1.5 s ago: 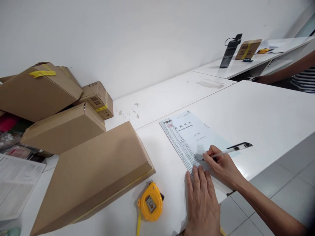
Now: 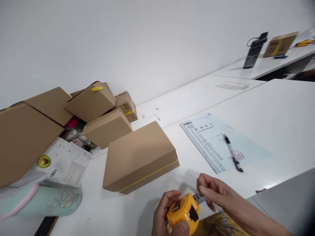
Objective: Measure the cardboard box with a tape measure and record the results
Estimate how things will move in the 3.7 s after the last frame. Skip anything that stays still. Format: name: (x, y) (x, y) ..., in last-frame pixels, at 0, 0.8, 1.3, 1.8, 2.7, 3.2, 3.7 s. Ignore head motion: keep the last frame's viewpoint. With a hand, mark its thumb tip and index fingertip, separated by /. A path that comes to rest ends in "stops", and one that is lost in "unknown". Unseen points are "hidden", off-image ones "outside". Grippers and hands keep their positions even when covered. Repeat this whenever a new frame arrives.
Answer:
yellow tape measure: (184, 213) (81, 175) (94, 168) (86, 170) (174, 191) (180, 193) outside
left hand: (181, 222)/(178, 195) (82, 162)/(91, 163) (91, 159)/(98, 158) (81, 160)/(92, 162) (161, 192)/(173, 181) unknown
right hand: (198, 183)/(204, 193) (157, 127)/(166, 135) unknown

